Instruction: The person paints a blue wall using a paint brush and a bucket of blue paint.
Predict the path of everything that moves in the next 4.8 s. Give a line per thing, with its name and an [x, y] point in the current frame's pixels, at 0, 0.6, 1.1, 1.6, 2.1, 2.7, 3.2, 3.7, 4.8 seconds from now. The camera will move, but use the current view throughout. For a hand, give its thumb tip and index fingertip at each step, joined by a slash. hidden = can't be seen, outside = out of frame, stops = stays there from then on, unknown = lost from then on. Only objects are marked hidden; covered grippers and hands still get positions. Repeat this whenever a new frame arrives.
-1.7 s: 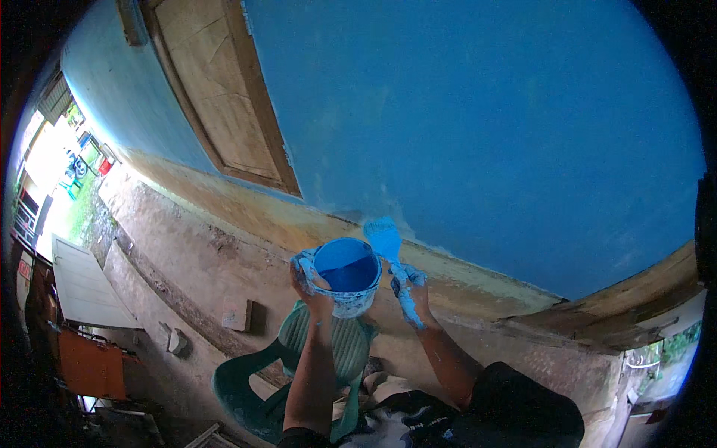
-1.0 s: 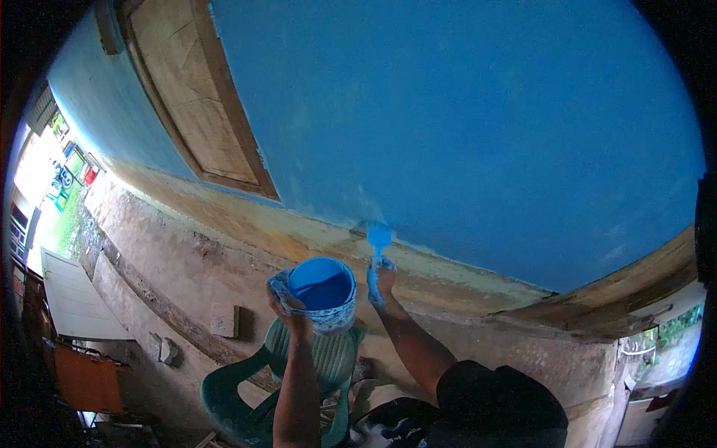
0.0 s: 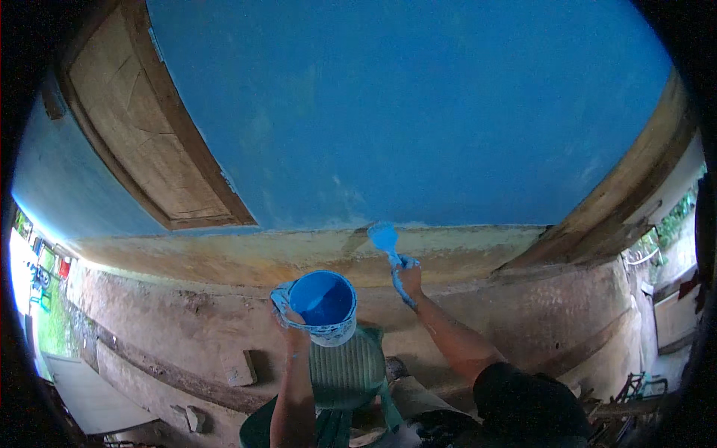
small bucket of blue paint: [323, 306] [322, 308] [300, 309] [260, 288] [237, 294] [218, 312] [150, 377] [90, 418] [137, 307]
paint brush covered in blue paint: [388, 245] [381, 237] [368, 228] [326, 109] [360, 78] [331, 91] [158, 299] [92, 411] [155, 297]
left hand: [283, 301]/[289, 296] [276, 299]/[279, 289] [253, 300]/[260, 296] [210, 276]/[216, 268] [178, 265]/[189, 255] [155, 287]/[166, 277] [113, 368]/[116, 357] unknown
right hand: [395, 266]/[396, 265] [381, 247]/[380, 252] [364, 247]/[366, 249] [326, 149]/[337, 148] [356, 121]/[371, 129] [337, 131]/[342, 136] [192, 322]/[187, 296] [102, 423]/[93, 407] [171, 320]/[171, 301]

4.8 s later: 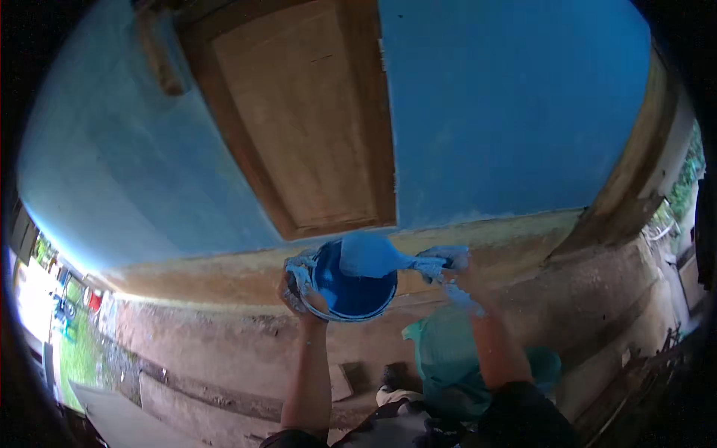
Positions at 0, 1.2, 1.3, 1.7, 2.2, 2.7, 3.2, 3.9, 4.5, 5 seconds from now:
small bucket of blue paint: [353, 281] [342, 249] [339, 247] [334, 250] [338, 252] [349, 244] [354, 238] [355, 250] [356, 246] [350, 243]
paint brush covered in blue paint: [392, 260] [412, 215] [414, 220] [409, 184] [414, 215] [414, 186] [411, 161] [419, 107] [423, 93] [428, 100]
left hand: [298, 271]/[307, 267] [286, 235]/[295, 235] [291, 231]/[300, 231] [293, 239]/[284, 231] [293, 238]/[292, 233] [307, 231]/[305, 223] [308, 220]/[317, 218] [311, 226]/[319, 228] [305, 221]/[314, 222] [309, 218]/[319, 214]
right hand: [422, 271]/[415, 258] [412, 233]/[418, 233] [413, 239]/[418, 240] [405, 205]/[417, 196] [412, 231]/[418, 229] [415, 208]/[423, 204] [409, 180]/[421, 176] [422, 133]/[434, 135] [425, 112]/[437, 124] [431, 119]/[443, 133]

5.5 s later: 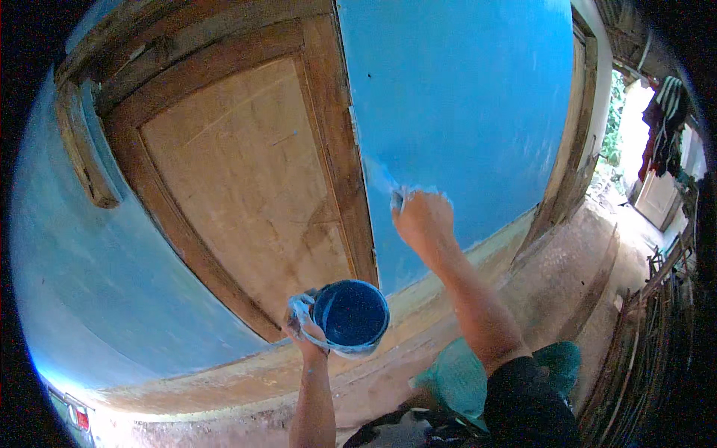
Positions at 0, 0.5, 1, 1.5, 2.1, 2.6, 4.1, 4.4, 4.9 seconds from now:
small bucket of blue paint: [351, 317] [360, 301] [364, 302] [368, 299] [366, 300] [369, 301] [365, 303] stops
paint brush covered in blue paint: [388, 184] [388, 122] [410, 148] [402, 195] [403, 218] [399, 199] [396, 220] [409, 287] [401, 246]
left hand: [300, 307]/[308, 306] [303, 290]/[311, 290] [308, 294]/[315, 293] [312, 293]/[322, 293] [310, 295]/[319, 293] [317, 294]/[324, 295] [312, 300]/[322, 301] [309, 301]/[313, 293] [307, 304]/[312, 297]
right hand: [396, 196]/[406, 202] [398, 145]/[407, 155] [422, 167]/[430, 171] [413, 210]/[424, 216] [412, 237]/[419, 238] [409, 222]/[415, 217] [407, 251]/[407, 247] [414, 300]/[417, 304] [409, 269]/[411, 266]

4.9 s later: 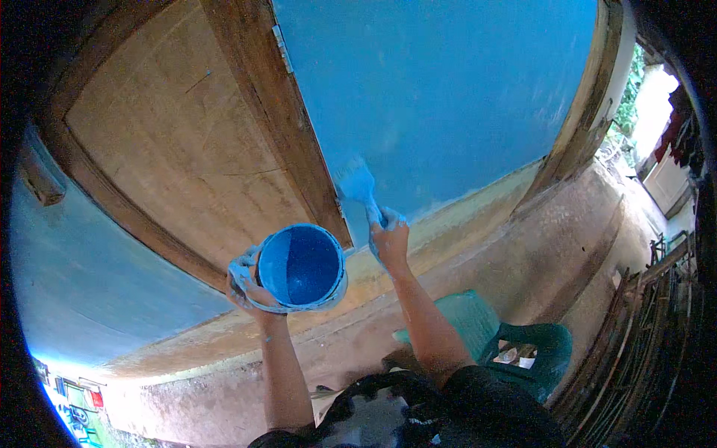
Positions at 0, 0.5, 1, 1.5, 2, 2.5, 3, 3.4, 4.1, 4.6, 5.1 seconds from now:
small bucket of blue paint: [303, 267] [303, 265] [308, 258] [324, 265] [337, 271] [386, 275] [377, 261] [340, 253] [344, 241] [341, 235] [328, 212]
paint brush covered in blue paint: [363, 193] [376, 200] [409, 220] [329, 235] [364, 246] [419, 263] [434, 190] [402, 132] [402, 143] [412, 31] [421, 115]
left hand: [239, 271]/[246, 260] [238, 265]/[249, 256] [241, 259]/[255, 252] [265, 280]/[273, 269] [276, 279]/[284, 270] [334, 252]/[342, 256] [323, 239]/[332, 240] [279, 235]/[293, 238] [279, 222]/[289, 225] [269, 212]/[283, 209] [253, 177]/[267, 177]
right hand: [371, 222]/[375, 217] [381, 220]/[388, 222] [417, 237]/[423, 232] [353, 261]/[357, 255] [401, 253]/[401, 241] [445, 282]/[446, 274] [441, 207]/[441, 206] [418, 166]/[422, 159] [414, 172]/[422, 172] [419, 57]/[430, 76] [423, 124]/[443, 134]

